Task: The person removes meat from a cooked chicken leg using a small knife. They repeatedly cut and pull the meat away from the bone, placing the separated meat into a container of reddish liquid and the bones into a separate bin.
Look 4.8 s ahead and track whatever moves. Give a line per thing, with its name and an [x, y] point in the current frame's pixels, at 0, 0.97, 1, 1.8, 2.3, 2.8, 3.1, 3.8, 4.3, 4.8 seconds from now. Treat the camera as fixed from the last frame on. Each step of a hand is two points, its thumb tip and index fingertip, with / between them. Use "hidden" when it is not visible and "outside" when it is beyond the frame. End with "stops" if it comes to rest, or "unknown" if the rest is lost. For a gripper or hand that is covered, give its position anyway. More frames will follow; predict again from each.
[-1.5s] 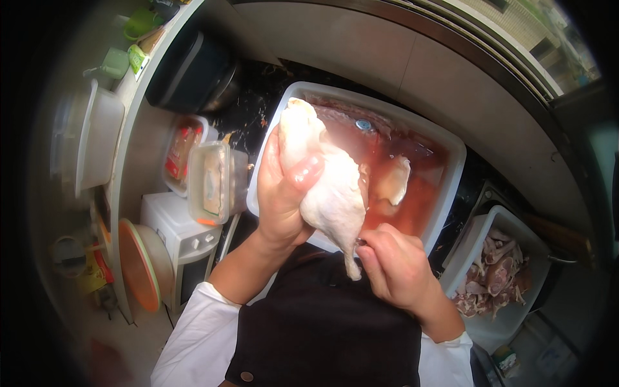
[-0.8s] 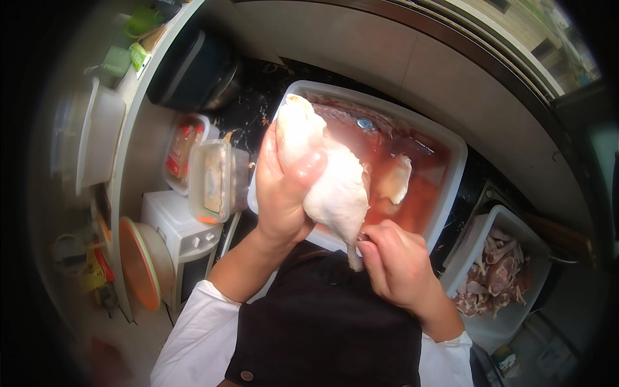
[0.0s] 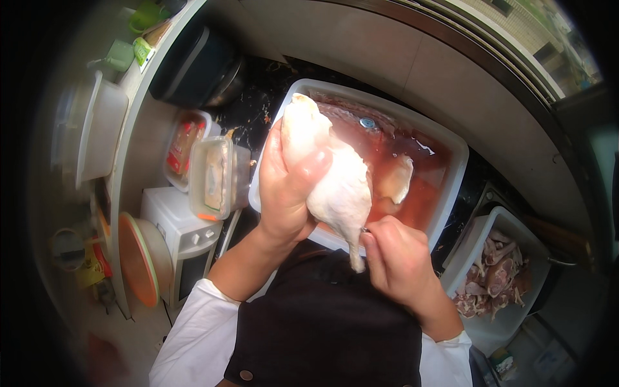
pale poultry leg: [336, 181] [340, 179] [340, 179] [386, 180] [401, 203] [397, 195] stops
small black tweezer-like tool: [367, 230] [370, 228] [370, 228] [478, 174] [478, 187] [418, 212] [414, 210] [433, 197] [407, 216] [412, 215]
left hand: [326, 153]/[313, 111] [330, 153]/[308, 109] [330, 153]/[308, 109] [341, 193]/[349, 160] [406, 220]/[417, 182] [397, 207]/[407, 176] [393, 207]/[403, 177] [391, 209]/[400, 177] [386, 211]/[395, 178] [387, 216]/[396, 183]
right hand: [361, 235]/[368, 233] [364, 234]/[369, 232] [366, 232]/[370, 231] [461, 171]/[451, 173] [457, 185]/[450, 182] [410, 218]/[417, 212] [411, 214]/[411, 206] [420, 204]/[426, 200] [399, 220]/[407, 213] [401, 220]/[411, 214]

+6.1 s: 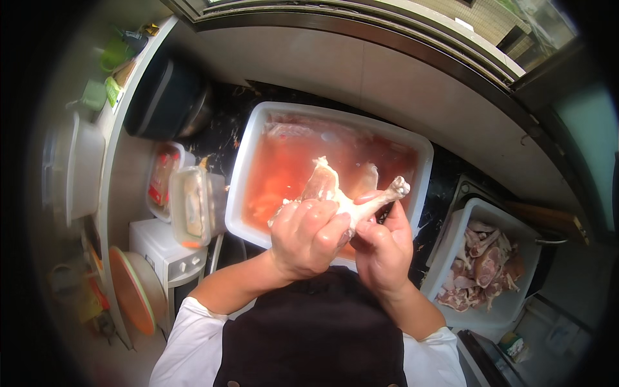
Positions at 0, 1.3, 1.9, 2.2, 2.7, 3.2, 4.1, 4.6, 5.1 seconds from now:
pale poultry leg: [342, 203] [350, 210] [339, 206] [337, 207] [338, 207] [335, 206] [341, 215] stops
small black tweezer-like tool: hidden [407, 206] [391, 207] [386, 206] [388, 204] [394, 201] [406, 205] stops
left hand: [346, 219]/[347, 210] [344, 232]/[351, 217] [340, 223]/[337, 213] [335, 222]/[337, 215] [340, 226]/[338, 215] [332, 223]/[338, 217] [335, 232]/[341, 224] [338, 236]/[345, 230] [336, 232]/[342, 229]
right hand: [373, 207]/[366, 194] [388, 212]/[374, 193] [384, 215]/[387, 208] [381, 212]/[387, 205] [382, 209]/[388, 208] [385, 208]/[390, 207] [382, 206]/[383, 200] [384, 214]/[382, 195] [394, 211]/[386, 201]

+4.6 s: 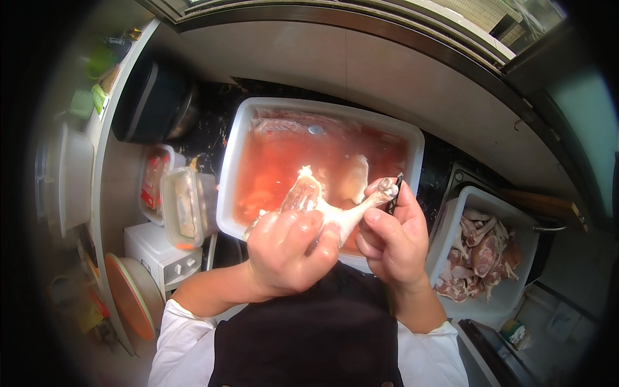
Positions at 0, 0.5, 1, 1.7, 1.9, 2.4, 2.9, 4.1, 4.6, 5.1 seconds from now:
pale poultry leg: [329, 212] [325, 210] [315, 201] [313, 202] [315, 202] [315, 202] [315, 203] [323, 208] stops
small black tweezer-like tool: [395, 196] [394, 198] [381, 209] [375, 206] stops
left hand: [325, 230]/[331, 224] [324, 226]/[328, 223] [322, 221]/[322, 225] [321, 223]/[321, 226] [321, 224]/[321, 226] [320, 223]/[320, 226] [319, 223]/[319, 226] [311, 229]/[323, 221] stops
right hand: [371, 206]/[369, 186] [383, 202]/[374, 192] [373, 213]/[377, 209] [370, 214]/[373, 211] [370, 213]/[375, 214] stops

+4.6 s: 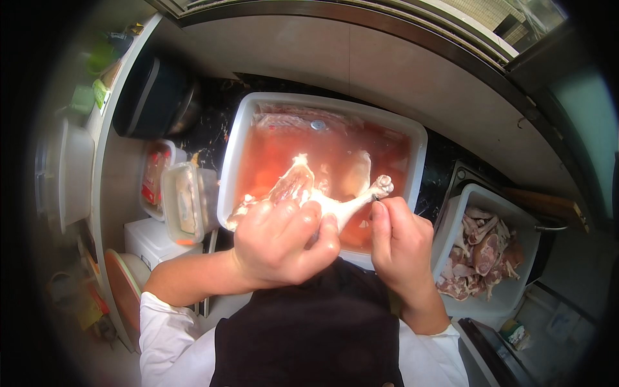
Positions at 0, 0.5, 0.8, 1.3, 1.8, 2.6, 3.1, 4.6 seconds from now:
pale poultry leg: [322, 202] [323, 202] [333, 207] [320, 209] [309, 193] [347, 191] [356, 209] [349, 192]
small black tweezer-like tool: [376, 199] [376, 201] [381, 191] [362, 210] [356, 222] [403, 212] hidden [394, 237]
left hand: [313, 223]/[326, 218] [312, 221]/[325, 217] [321, 221]/[324, 201] [300, 180]/[322, 189] [278, 152]/[303, 161] [356, 208]/[358, 183] [362, 246]/[365, 197] [337, 221]/[352, 173]
right hand: [372, 207]/[376, 212] [370, 210]/[375, 211] [364, 202]/[371, 195] [336, 214]/[336, 202] [327, 229]/[330, 215] [353, 218]/[391, 172] [376, 157]/[381, 188] [357, 234]/[353, 213]

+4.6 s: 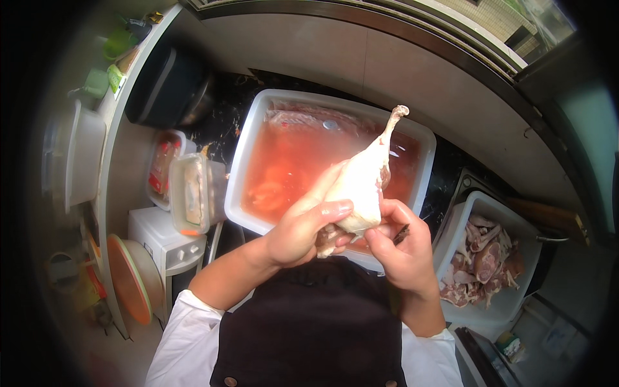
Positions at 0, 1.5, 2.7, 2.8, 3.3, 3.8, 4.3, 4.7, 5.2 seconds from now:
pale poultry leg: [360, 189] [360, 188] [348, 190] [347, 191] [349, 202] [357, 196] [341, 198] [349, 207] [355, 202]
small black tweezer-like tool: [400, 235] [388, 229] [379, 190] [378, 189] [393, 182] [404, 175] [370, 186] [390, 179] [400, 169]
left hand: [348, 215]/[364, 170] [348, 233]/[343, 171] [357, 200]/[350, 158] [356, 198]/[348, 162] [331, 173]/[343, 174] [339, 200]/[342, 171] [343, 218]/[343, 166] [335, 226]/[339, 171] [341, 226]/[341, 167]
right hand: [365, 231]/[362, 209] [360, 222]/[366, 215] [353, 188]/[355, 189] [357, 185]/[357, 189] [376, 180]/[368, 186] [389, 170]/[378, 177] [338, 198]/[356, 170] [366, 177]/[366, 177] [382, 166]/[375, 175]

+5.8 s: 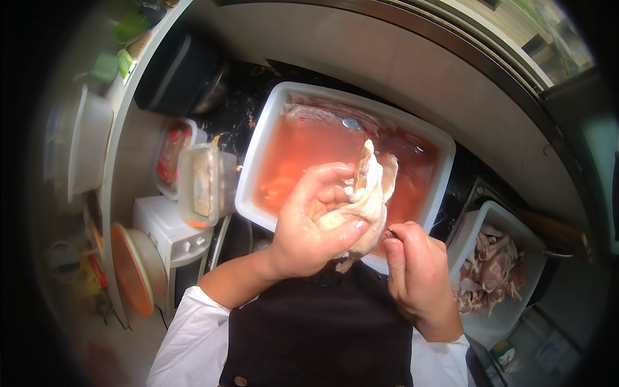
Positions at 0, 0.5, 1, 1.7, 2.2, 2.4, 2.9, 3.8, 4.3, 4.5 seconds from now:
pale poultry leg: [365, 204] [366, 209] [367, 214] [366, 221] [369, 226] [378, 206] [373, 217] [377, 221] [373, 208] [370, 216]
small black tweezer-like tool: [392, 233] [380, 236] [378, 237] [405, 229] [421, 198] [428, 193] [441, 198] [434, 201] [415, 207] [417, 207]
left hand: [361, 227]/[351, 165] [360, 235]/[349, 171] [361, 238]/[351, 176] [358, 228]/[357, 183] [362, 212]/[371, 182] [380, 209]/[370, 188] [359, 190]/[358, 188] [374, 199]/[374, 202] [368, 181]/[374, 188] [366, 183]/[372, 184]
right hand: [380, 239]/[388, 234] [370, 242]/[380, 241] [373, 243]/[381, 243] [379, 235]/[387, 213] [383, 185]/[385, 183] [401, 170]/[392, 178] [421, 171]/[401, 183] [408, 178]/[397, 187] [384, 197]/[381, 202] [386, 198]/[384, 201]

